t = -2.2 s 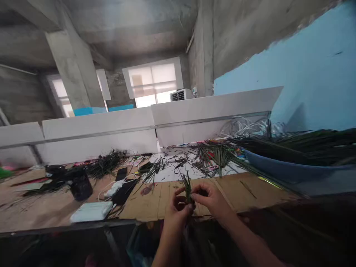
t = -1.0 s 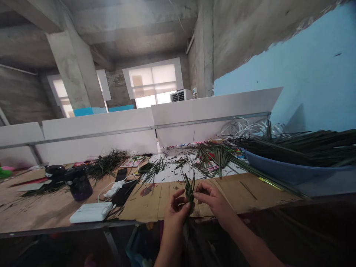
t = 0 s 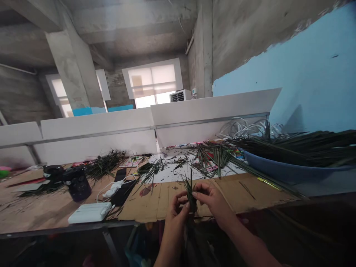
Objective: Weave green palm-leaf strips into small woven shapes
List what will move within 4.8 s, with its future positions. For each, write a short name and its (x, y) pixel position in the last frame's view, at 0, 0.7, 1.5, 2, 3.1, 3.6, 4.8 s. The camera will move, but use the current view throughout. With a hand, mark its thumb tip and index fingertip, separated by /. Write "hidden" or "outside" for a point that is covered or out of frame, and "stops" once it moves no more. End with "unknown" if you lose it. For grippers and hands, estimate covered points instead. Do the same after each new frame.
left hand: (190, 201)/(187, 193) (188, 201)/(184, 198) (190, 204)/(184, 198) (190, 205)/(184, 199) (196, 210)/(188, 200) (193, 210)/(187, 198) (188, 204)/(183, 200)
right hand: (192, 192)/(194, 195) (193, 193)/(191, 187) (194, 203)/(190, 208) (195, 206)/(191, 209) (197, 194)/(199, 181) (212, 193)/(211, 190) (191, 197)/(191, 197)

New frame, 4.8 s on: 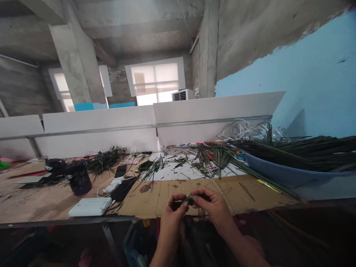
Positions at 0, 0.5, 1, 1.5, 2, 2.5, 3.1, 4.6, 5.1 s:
right hand: (192, 195)/(192, 195) (192, 201)/(192, 206) (196, 203)/(194, 207) (195, 203)/(193, 207) (191, 201)/(193, 205) (189, 200)/(192, 203) (190, 200)/(188, 204) (194, 198)/(189, 196) (192, 201)/(187, 200)

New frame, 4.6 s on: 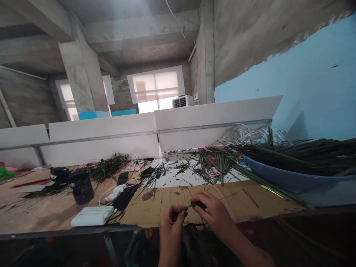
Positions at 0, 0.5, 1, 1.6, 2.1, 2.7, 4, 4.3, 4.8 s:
small woven green palm-leaf piece: (196, 205) (194, 206) (194, 208) (196, 207) (193, 202) (195, 198) (177, 199) stops
left hand: (185, 209)/(185, 210) (186, 209)/(188, 206) (186, 209)/(186, 217) (190, 210)/(191, 214) (183, 203)/(183, 206) (162, 190)/(172, 195) (175, 194)/(172, 191) (175, 196)/(173, 193) (173, 196)/(172, 196)
right hand: (196, 206)/(191, 204) (195, 209)/(189, 207) (195, 209)/(190, 209) (195, 207)/(192, 209) (202, 207)/(198, 191) (196, 204)/(192, 199) (197, 211)/(199, 216) (197, 212)/(199, 217) (199, 213)/(197, 213)

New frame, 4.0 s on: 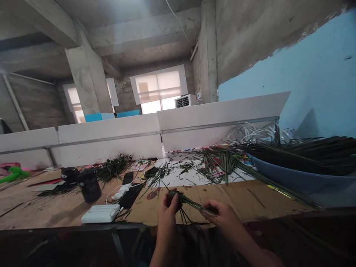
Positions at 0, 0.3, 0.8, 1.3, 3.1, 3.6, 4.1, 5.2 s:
small woven green palm-leaf piece: (181, 198) (179, 198) (179, 198) (181, 203) (201, 192) (199, 193) (192, 196) (192, 198)
left hand: (178, 193)/(175, 190) (179, 195)/(177, 192) (177, 195)/(176, 195) (178, 195)/(174, 202) (177, 201)/(178, 202) (182, 202)/(181, 197) (189, 197)/(188, 195) (189, 196)/(192, 191)
right hand: (201, 210)/(203, 215) (201, 211)/(203, 216) (203, 212)/(201, 212) (206, 201)/(208, 178) (204, 195)/(202, 195) (201, 193)/(201, 194) (194, 197)/(194, 199) (191, 202)/(192, 206)

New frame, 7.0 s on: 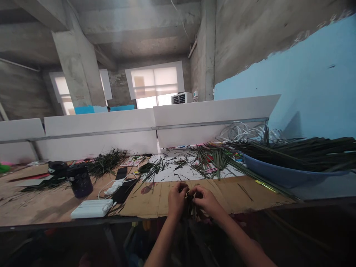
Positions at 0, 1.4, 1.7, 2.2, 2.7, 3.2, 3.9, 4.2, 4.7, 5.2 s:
left hand: (187, 188)/(188, 188) (188, 191)/(190, 189) (189, 192)/(191, 190) (190, 190)/(191, 193) (189, 189)/(190, 195) (189, 193)/(188, 192) (189, 194)/(193, 191) (189, 192)/(191, 192) (191, 192)/(190, 196) (191, 196)/(191, 196)
right hand: (195, 201)/(191, 196) (193, 198)/(190, 197) (193, 195)/(191, 196) (193, 192)/(193, 195) (193, 195)/(190, 189) (194, 192)/(193, 193) stops

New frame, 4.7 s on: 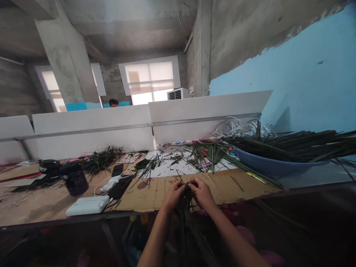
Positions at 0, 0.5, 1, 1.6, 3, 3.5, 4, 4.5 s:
left hand: (186, 186)/(185, 189) (186, 189)/(186, 189) (187, 189)/(184, 192) (188, 188)/(184, 186) (180, 185)/(179, 188) (181, 187)/(180, 188) (179, 186)/(178, 186) (181, 183)/(177, 187)
right hand: (189, 184)/(189, 186) (189, 185)/(188, 186) (188, 186)/(188, 187) (189, 186)/(188, 186) (194, 177)/(194, 179) (196, 176)/(195, 178) (196, 175)/(197, 178) (193, 178)/(193, 179)

